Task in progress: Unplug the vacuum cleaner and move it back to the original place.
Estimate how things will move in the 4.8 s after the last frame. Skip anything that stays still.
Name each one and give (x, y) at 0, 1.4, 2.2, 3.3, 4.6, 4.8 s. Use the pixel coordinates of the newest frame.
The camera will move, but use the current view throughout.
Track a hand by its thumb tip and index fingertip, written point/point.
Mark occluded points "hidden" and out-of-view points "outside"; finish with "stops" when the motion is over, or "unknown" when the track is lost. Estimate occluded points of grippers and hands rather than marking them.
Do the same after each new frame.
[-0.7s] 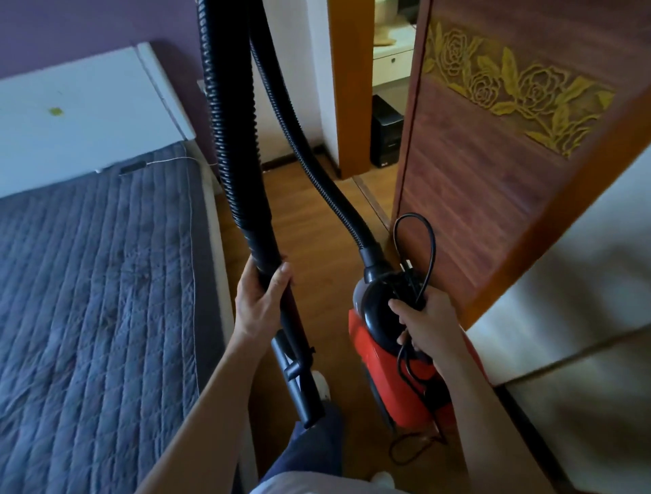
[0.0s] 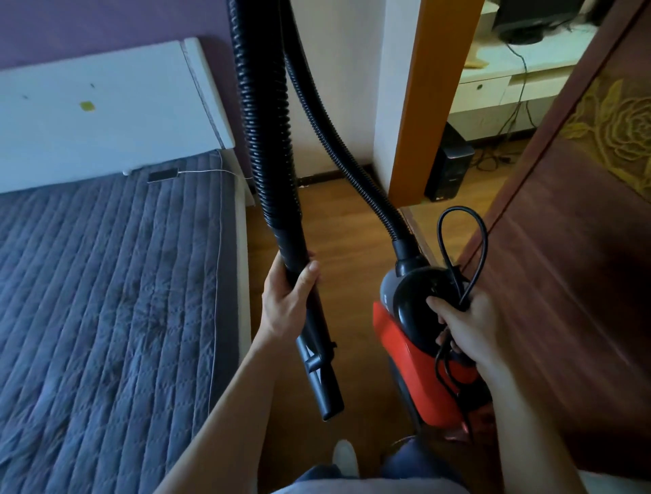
red and black vacuum cleaner with hose: (427, 348) (375, 121) (319, 65) (330, 100) (322, 181) (321, 180)
left hand: (316, 261)/(315, 257) (312, 86)/(310, 86) (271, 37)/(271, 43) (298, 84)/(296, 82) (312, 144)/(309, 142) (309, 143)/(306, 139)
right hand: (431, 301)/(439, 313) (371, 116)/(375, 116) (327, 66)/(330, 68) (330, 101)/(332, 102) (322, 173)/(324, 175) (322, 171)/(323, 173)

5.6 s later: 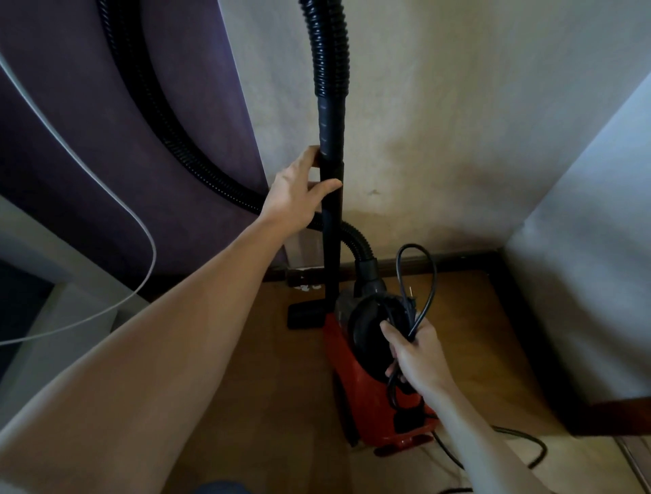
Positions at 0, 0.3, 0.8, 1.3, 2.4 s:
red and black vacuum cleaner with hose: (376, 372) (370, 395) (360, 378) stops
left hand: (337, 180)/(331, 155) (332, 187)/(327, 163) (320, 186)/(313, 162) (312, 231)/(305, 221) (314, 305)/(295, 255)
right hand: (383, 323)/(386, 320) (363, 340)/(368, 341) (356, 320)/(360, 325) (350, 306)/(354, 307) (348, 324)/(367, 307)

